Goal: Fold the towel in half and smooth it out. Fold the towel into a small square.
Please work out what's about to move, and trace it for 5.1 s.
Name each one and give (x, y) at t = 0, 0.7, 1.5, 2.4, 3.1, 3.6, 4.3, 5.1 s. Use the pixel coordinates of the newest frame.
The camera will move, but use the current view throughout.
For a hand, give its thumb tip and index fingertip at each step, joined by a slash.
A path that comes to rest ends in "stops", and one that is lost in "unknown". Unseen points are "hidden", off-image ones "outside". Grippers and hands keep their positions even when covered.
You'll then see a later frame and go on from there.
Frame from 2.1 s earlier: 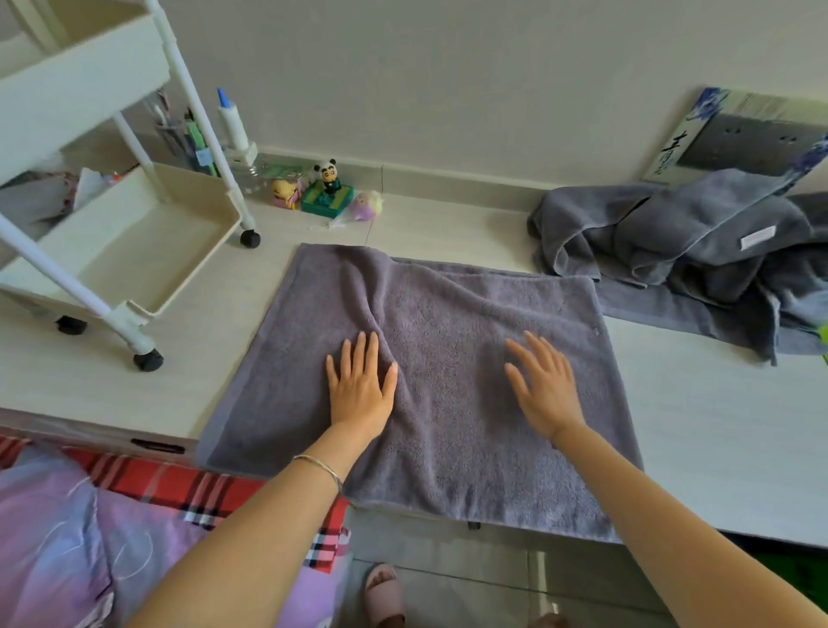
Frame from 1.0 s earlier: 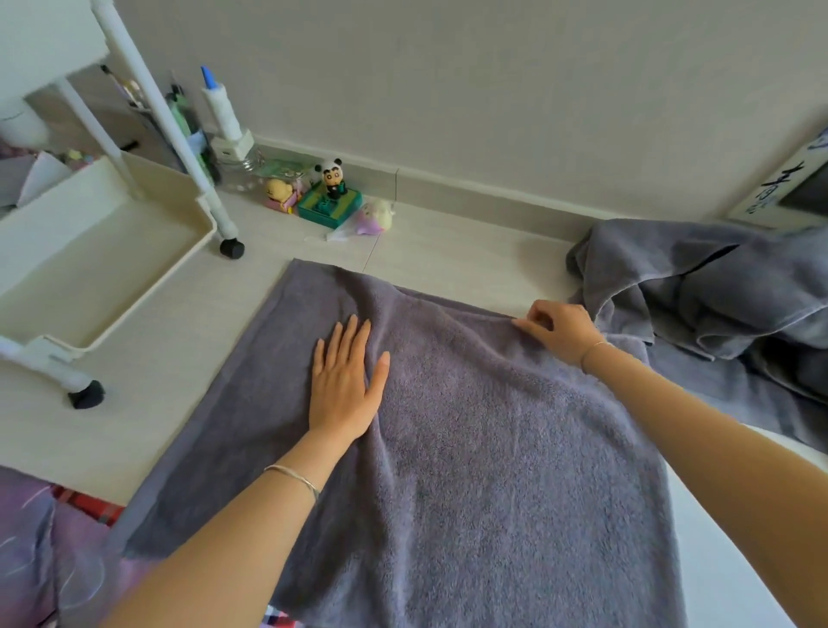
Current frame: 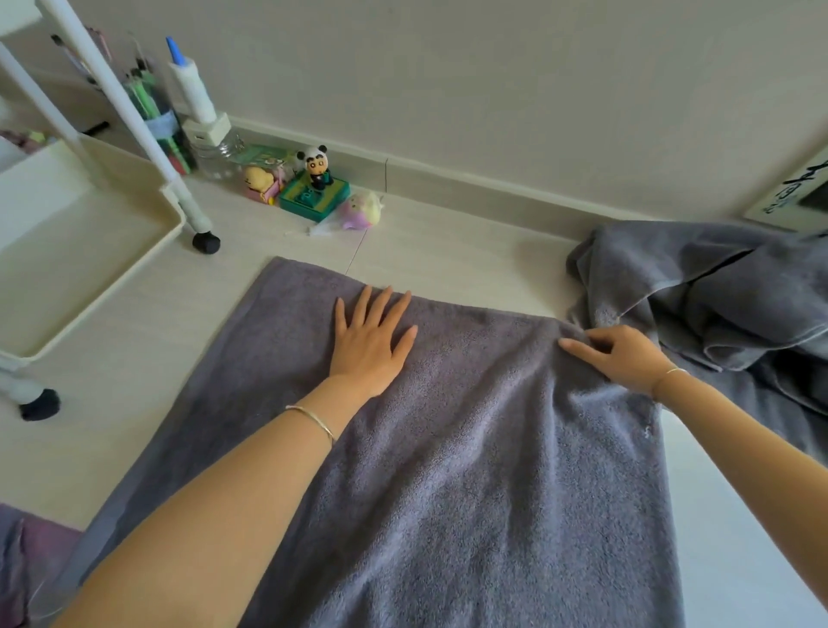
gray-purple towel: (420, 473) (423, 469) (422, 478) (425, 468) (427, 484) (412, 470) (376, 483) (339, 442)
left hand: (415, 327)/(406, 290) (422, 302)/(411, 300) (426, 302)/(422, 288) (406, 493)/(406, 446) (401, 524)/(394, 451) (420, 517)/(413, 466) (364, 481)/(377, 436) (259, 431)/(269, 423)
right hand: (560, 342)/(598, 366) (605, 335)/(615, 340) (608, 334)/(617, 327) (510, 488)/(531, 442) (538, 586)/(564, 517) outside/(712, 602) (527, 534)/(522, 511) (445, 408)/(458, 433)

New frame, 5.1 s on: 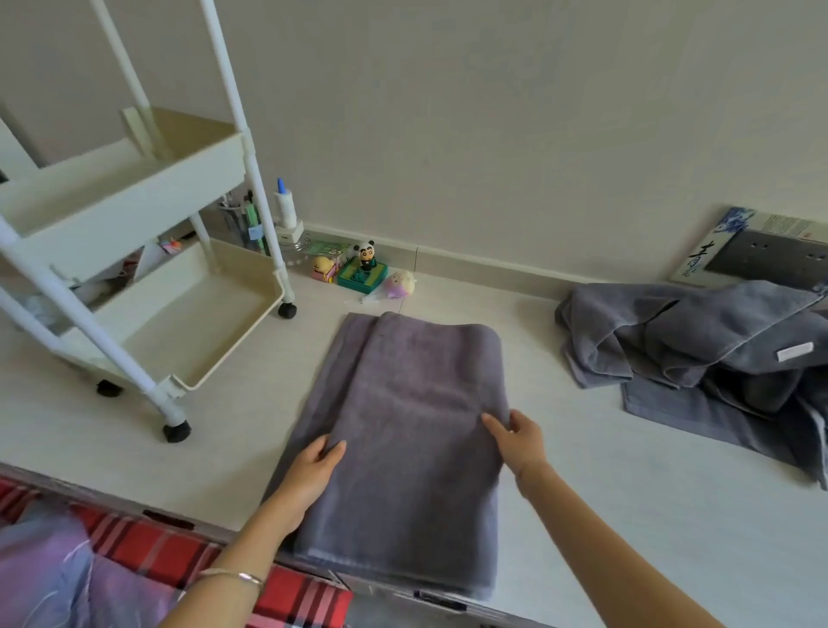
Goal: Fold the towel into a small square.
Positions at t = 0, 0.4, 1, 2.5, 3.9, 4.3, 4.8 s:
gray-purple towel: (408, 447) (480, 435) (443, 451) (448, 445) (443, 439) (443, 434) (466, 430)
left hand: (347, 441)/(351, 437) (419, 429)/(427, 422) (374, 392)/(372, 381) (331, 409)/(328, 412) (406, 475)/(392, 444) (405, 461)/(389, 449) (443, 568)/(446, 478)
right hand: (483, 417)/(496, 432) (555, 394)/(584, 386) (482, 397)/(482, 392) (529, 361)/(536, 366) (522, 455)/(526, 434) (464, 492)/(456, 485) (489, 553)/(479, 491)

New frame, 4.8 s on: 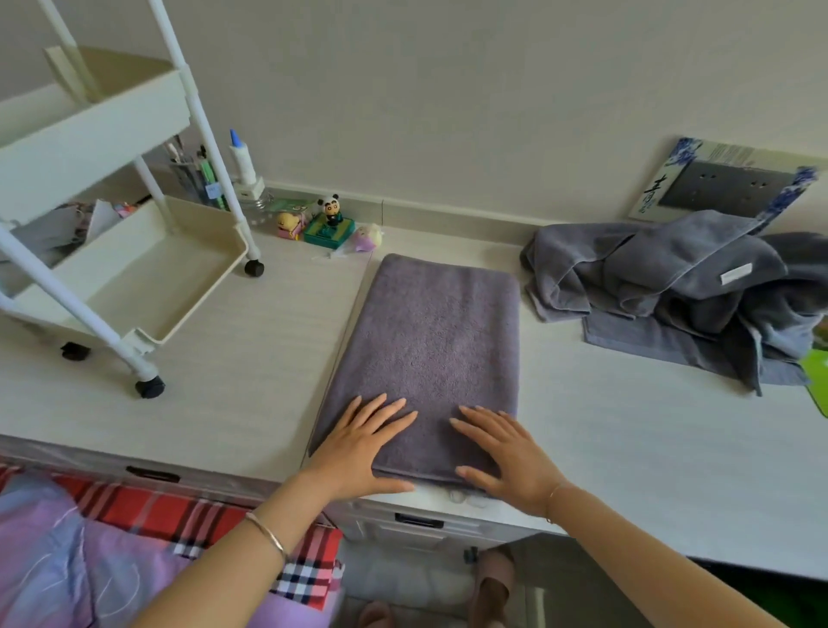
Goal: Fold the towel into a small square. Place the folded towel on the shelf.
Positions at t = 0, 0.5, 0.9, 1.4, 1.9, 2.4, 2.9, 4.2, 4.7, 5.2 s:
gray-purple towel: (433, 363) (432, 362) (436, 351) (434, 365) (438, 361) (440, 362) (439, 358) (452, 374) (334, 192) outside
left hand: (416, 484)/(417, 409) (394, 479)/(413, 414) (375, 415)/(393, 401) (374, 310)/(367, 309) (371, 361)/(372, 352) (370, 361)/(364, 364) (432, 353)/(417, 324) (405, 374)/(396, 387) (206, 207)/(243, 210) outside
right hand: (457, 467)/(449, 418) (472, 496)/(448, 438) (506, 434)/(488, 423) (517, 316)/(502, 327) (514, 370)/(513, 376) (515, 352)/(522, 353) (446, 354)/(449, 326) (520, 360)/(512, 372) (470, 171)/(439, 187) outside

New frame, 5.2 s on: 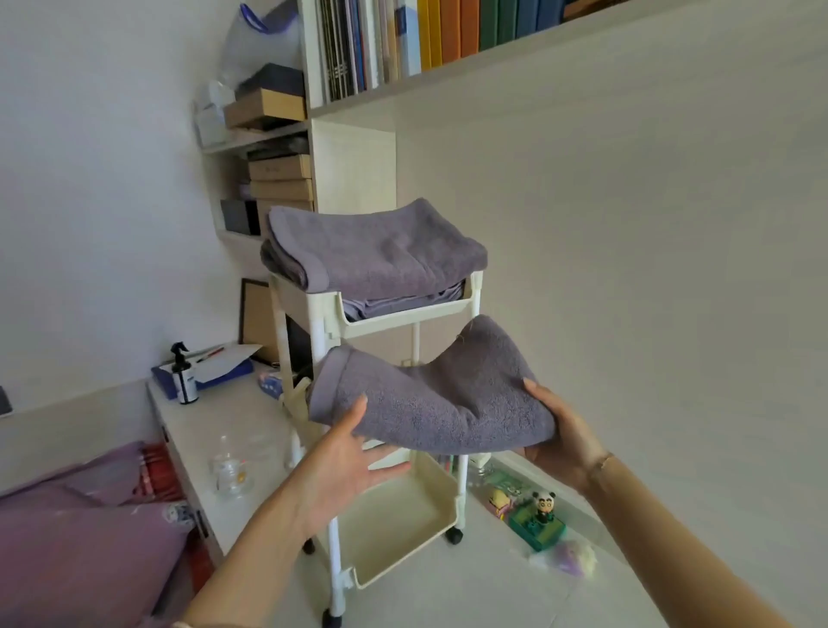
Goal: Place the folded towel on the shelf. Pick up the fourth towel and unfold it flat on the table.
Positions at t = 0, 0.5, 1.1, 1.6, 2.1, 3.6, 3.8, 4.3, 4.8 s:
gray-purple towel: (437, 401) (425, 374) (388, 367) (401, 370) (391, 387) (384, 385) (440, 398) stops
left hand: (376, 389)/(395, 386) (407, 358)/(388, 354) (384, 364)/(353, 357) (409, 368)/(406, 381) (383, 379)/(369, 415) (409, 411)/(389, 403) (476, 442)/(460, 413) outside outside
right hand: (516, 382)/(494, 386) (462, 368)/(448, 374) (408, 339)/(415, 338) (408, 359)/(423, 363) (415, 357)/(428, 363) (462, 439)/(461, 398) (543, 482)/(547, 432) outside outside

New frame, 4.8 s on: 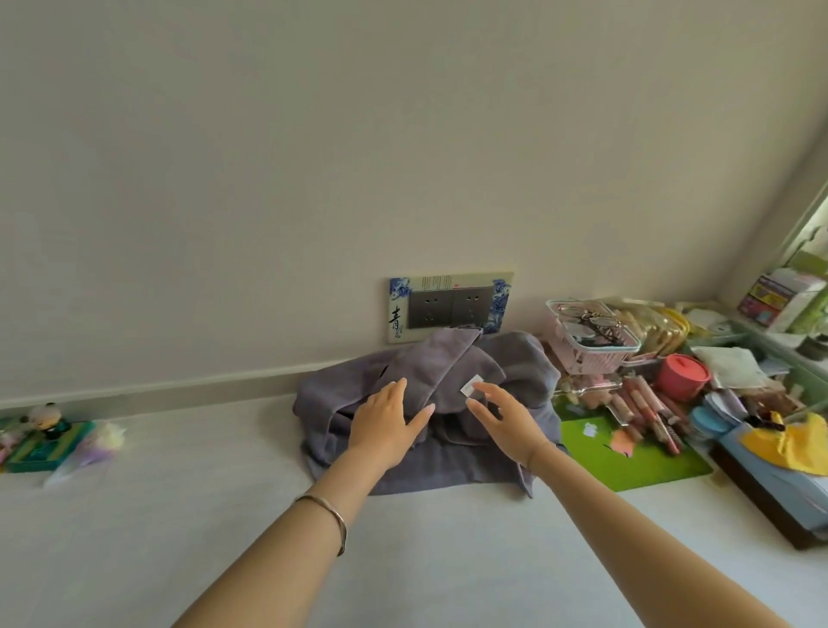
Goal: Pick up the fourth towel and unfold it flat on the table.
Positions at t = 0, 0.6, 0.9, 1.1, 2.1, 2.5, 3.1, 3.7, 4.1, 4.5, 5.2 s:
gray-purple towel: (414, 421) (413, 416) (402, 417) (396, 422) (372, 440) (312, 441) (159, 438) (256, 599) (290, 611) (297, 604) (318, 601)
left hand: (432, 402)/(402, 371) (407, 357)/(388, 355) (365, 368)/(365, 377) (370, 393)/(364, 393) (350, 346)/(328, 383) (257, 309)/(275, 318) unknown
right hand: (467, 401)/(469, 385) (444, 355)/(458, 355) (414, 357)/(404, 349) (434, 401)/(423, 388) (379, 406)/(413, 401) (366, 389)/(395, 407) unknown

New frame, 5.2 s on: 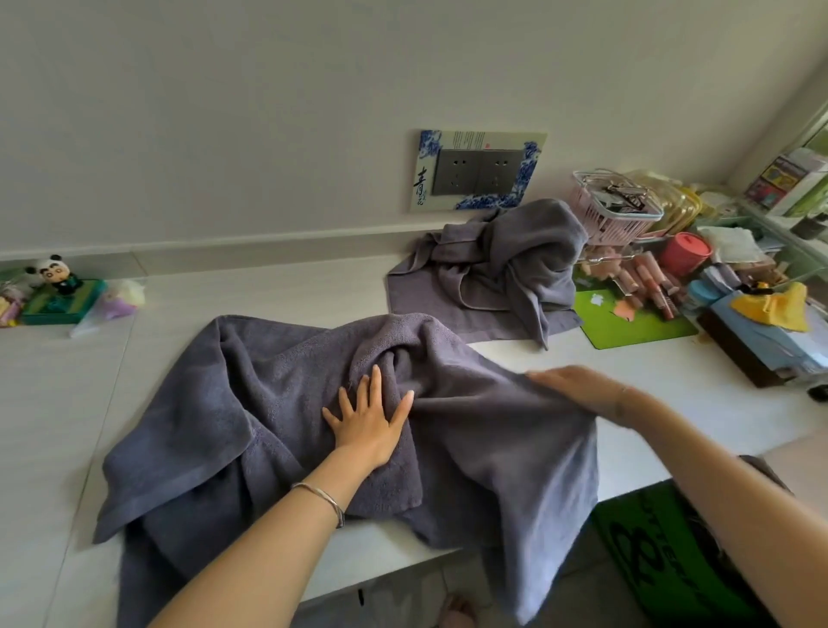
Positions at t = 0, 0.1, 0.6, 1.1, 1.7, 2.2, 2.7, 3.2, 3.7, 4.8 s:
gray-purple towel: (356, 434) (369, 433) (390, 415) (421, 414) (438, 397) (460, 399) (487, 399) (493, 415) (493, 409) (501, 400)
left hand: (408, 395)/(374, 368) (410, 384)/(379, 361) (529, 371)/(506, 341) (561, 376)/(533, 360) (558, 356)/(539, 335) (565, 368)/(545, 345) (601, 378)/(575, 348) (569, 376)/(547, 355) (529, 319)/(518, 305) (526, 349)/(500, 327)
right hand: (524, 375)/(522, 390) (553, 332)/(561, 352) (588, 344)/(592, 346) (606, 411)/(610, 418) (633, 325)/(631, 338) (672, 312)/(662, 323) (670, 388)/(654, 400) (723, 375)/(728, 378) (608, 295)/(589, 298) (564, 337)/(543, 316)

